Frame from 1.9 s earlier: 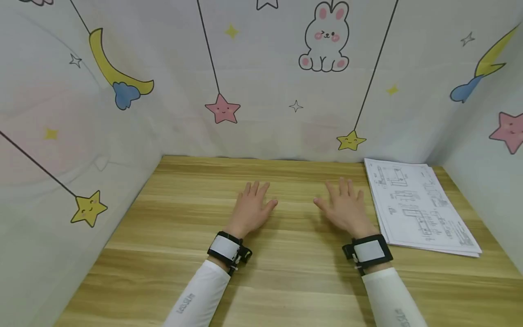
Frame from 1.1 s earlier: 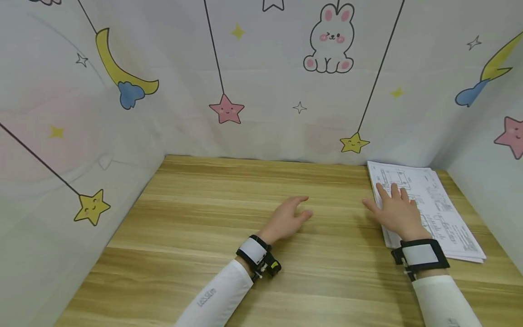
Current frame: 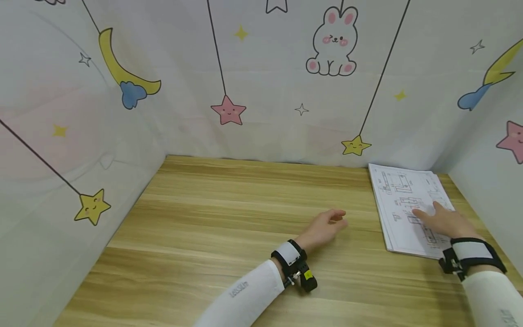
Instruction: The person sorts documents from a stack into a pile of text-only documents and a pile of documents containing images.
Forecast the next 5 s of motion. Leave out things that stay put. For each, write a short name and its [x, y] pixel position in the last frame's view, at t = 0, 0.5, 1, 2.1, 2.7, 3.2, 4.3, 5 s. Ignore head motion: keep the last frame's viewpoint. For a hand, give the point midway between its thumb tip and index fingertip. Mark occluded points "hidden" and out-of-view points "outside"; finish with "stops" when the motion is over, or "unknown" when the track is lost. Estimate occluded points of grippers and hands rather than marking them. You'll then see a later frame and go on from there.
technical drawing sheet: [413, 207] [413, 207] [413, 207] [410, 206] [408, 207] [409, 206] [405, 207] [398, 202]
left hand: [340, 216] [353, 221] [366, 225] [380, 226] [373, 224] [370, 222] [360, 218] [356, 217]
right hand: [418, 207] [423, 214] [424, 217] [422, 219] [423, 217] [424, 212] [420, 213] [414, 206]

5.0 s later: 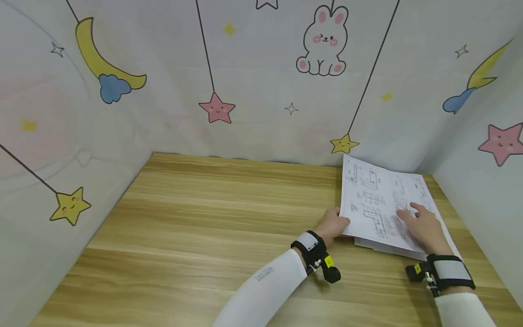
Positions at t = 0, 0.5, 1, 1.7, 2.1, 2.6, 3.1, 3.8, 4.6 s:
technical drawing sheet: [384, 203] [354, 188] [325, 182] [272, 181] [246, 180] [223, 189] [214, 196] stops
left hand: [344, 217] [318, 207] [287, 196] [236, 192] [210, 191] [188, 199] [179, 202] [176, 206] [201, 185]
right hand: [400, 206] [384, 193] [349, 190] [294, 192] [267, 192] [245, 199] [237, 206] [240, 211] [258, 195]

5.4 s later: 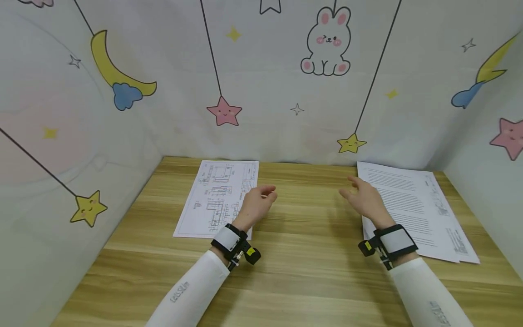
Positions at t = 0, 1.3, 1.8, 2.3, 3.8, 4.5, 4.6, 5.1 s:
text-only sheet: [402, 210] [402, 210] [402, 210] [399, 206] [358, 189] [321, 194] [318, 196] [310, 199]
left hand: [272, 190] [343, 214] [355, 215] [367, 223] [320, 210] [289, 213] [287, 216] [279, 221]
right hand: [337, 182] [416, 209] [421, 210] [422, 212] [382, 192] [341, 193] [338, 194] [331, 198]

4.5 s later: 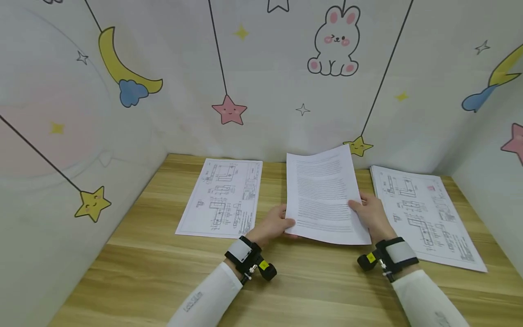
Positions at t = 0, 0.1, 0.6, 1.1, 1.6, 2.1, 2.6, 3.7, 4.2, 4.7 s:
text-only sheet: [324, 196] [321, 198] [313, 200] stops
left hand: [291, 215] [289, 217] [281, 223] [277, 226] [270, 228] [285, 205] [315, 202] [368, 227] [375, 229] [377, 230]
right hand: [345, 195] [342, 197] [334, 200] [332, 203] [336, 207] [354, 199] [387, 196] [433, 219] [431, 222] [429, 224]

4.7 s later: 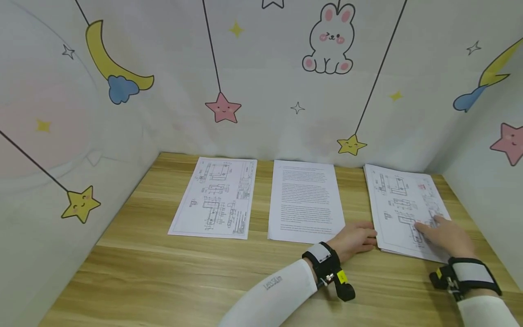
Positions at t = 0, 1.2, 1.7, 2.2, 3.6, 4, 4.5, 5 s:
technical drawing sheet with red stamp: [409, 211] [398, 209] [390, 202] [374, 199] [289, 188] [260, 187] [236, 191] [222, 191]
left hand: [370, 228] [365, 221] [358, 216] [336, 205] [259, 178] [232, 182] [209, 190] [194, 191]
right hand: [421, 222] [415, 216] [416, 202] [399, 193] [317, 179] [288, 181] [265, 188] [247, 193]

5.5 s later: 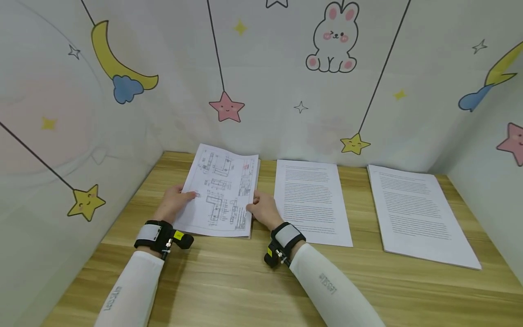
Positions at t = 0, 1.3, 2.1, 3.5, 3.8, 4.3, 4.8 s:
left hand: [192, 189] [189, 194] [219, 174] [303, 191] [319, 201] [345, 214] [363, 221]
right hand: [244, 203] [246, 204] [278, 190] [377, 191] [403, 200] [427, 214] [427, 216]

